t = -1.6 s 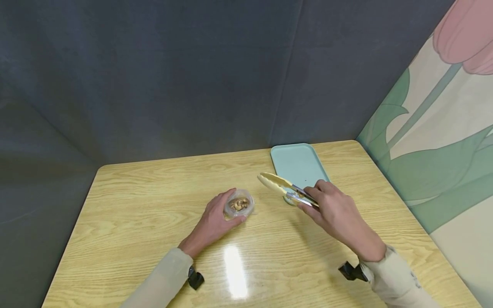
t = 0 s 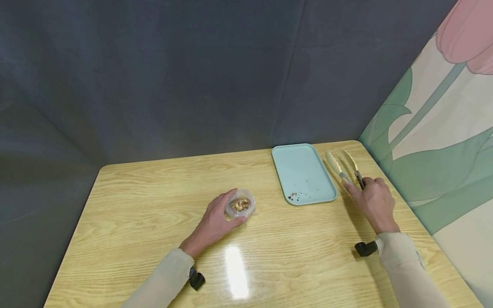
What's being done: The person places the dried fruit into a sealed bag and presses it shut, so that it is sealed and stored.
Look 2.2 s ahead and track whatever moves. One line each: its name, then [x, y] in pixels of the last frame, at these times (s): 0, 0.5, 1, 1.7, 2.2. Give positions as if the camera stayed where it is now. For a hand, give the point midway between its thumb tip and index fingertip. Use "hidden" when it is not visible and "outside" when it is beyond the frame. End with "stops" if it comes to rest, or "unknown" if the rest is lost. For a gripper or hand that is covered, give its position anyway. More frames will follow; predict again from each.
right hand: [361, 183] [364, 186] [361, 190] [362, 194] [345, 174]

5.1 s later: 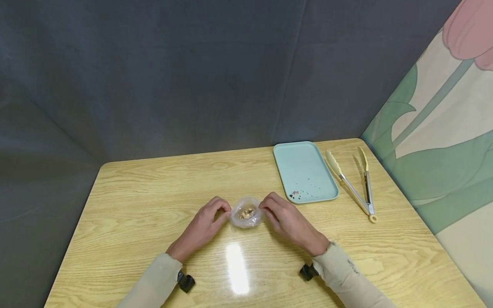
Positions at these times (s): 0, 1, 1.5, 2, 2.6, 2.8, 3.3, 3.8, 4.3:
clear zip bag of dried fruit: [246, 212] [254, 210] [258, 211] [253, 203] [250, 200] [250, 201] [249, 197] [247, 197] [239, 196]
left hand: [236, 214] [241, 210] [245, 215] [238, 205] [233, 201] [233, 201] [221, 189] [219, 185] [224, 190]
right hand: [266, 210] [281, 200] [285, 200] [285, 198] [273, 211] [273, 213] [280, 215] [277, 217] [277, 197]

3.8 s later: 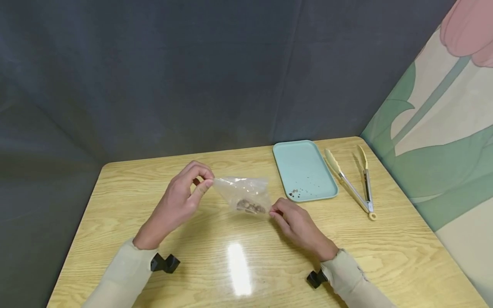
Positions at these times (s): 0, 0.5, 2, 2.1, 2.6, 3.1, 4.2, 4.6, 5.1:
clear zip bag of dried fruit: [246, 195] [238, 194] [247, 185] [248, 185] [250, 187] [250, 190] [256, 199] [258, 203] [251, 207]
left hand: [218, 183] [224, 188] [239, 209] [239, 208] [230, 210] [231, 216] [232, 190] [236, 196] [233, 195]
right hand: [277, 215] [276, 196] [276, 182] [276, 182] [293, 174] [293, 176] [292, 189] [292, 191] [286, 197]

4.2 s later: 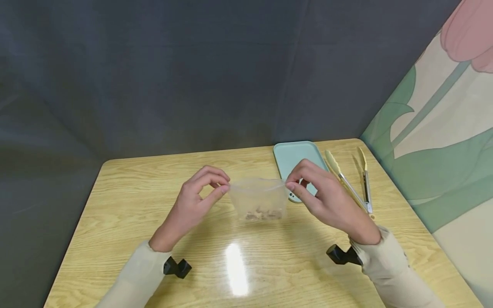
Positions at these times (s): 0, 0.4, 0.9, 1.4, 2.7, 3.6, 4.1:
clear zip bag of dried fruit: [259, 198] [260, 202] [254, 205] [251, 207] [251, 212] stops
left hand: [235, 189] [239, 195] [235, 193] [233, 194] [239, 205] [245, 205] [248, 208]
right hand: [294, 189] [294, 191] [288, 197] [283, 199] [280, 201] [277, 204] [273, 204]

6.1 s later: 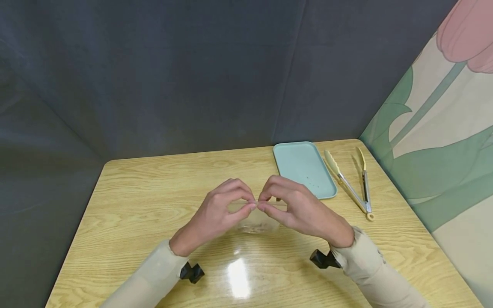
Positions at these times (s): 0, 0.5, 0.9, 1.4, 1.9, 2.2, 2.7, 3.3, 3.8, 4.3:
clear zip bag of dried fruit: [256, 217] [256, 216] [256, 217] [255, 211] [251, 210] [251, 210] [251, 210] [253, 225] [246, 214] [245, 209]
left hand: [261, 207] [262, 205] [261, 205] [248, 201] [237, 201] [233, 202] [230, 206] [231, 216] [227, 192] [229, 182]
right hand: [264, 208] [263, 207] [263, 207] [270, 201] [280, 198] [284, 197] [288, 199] [288, 211] [275, 188] [268, 179]

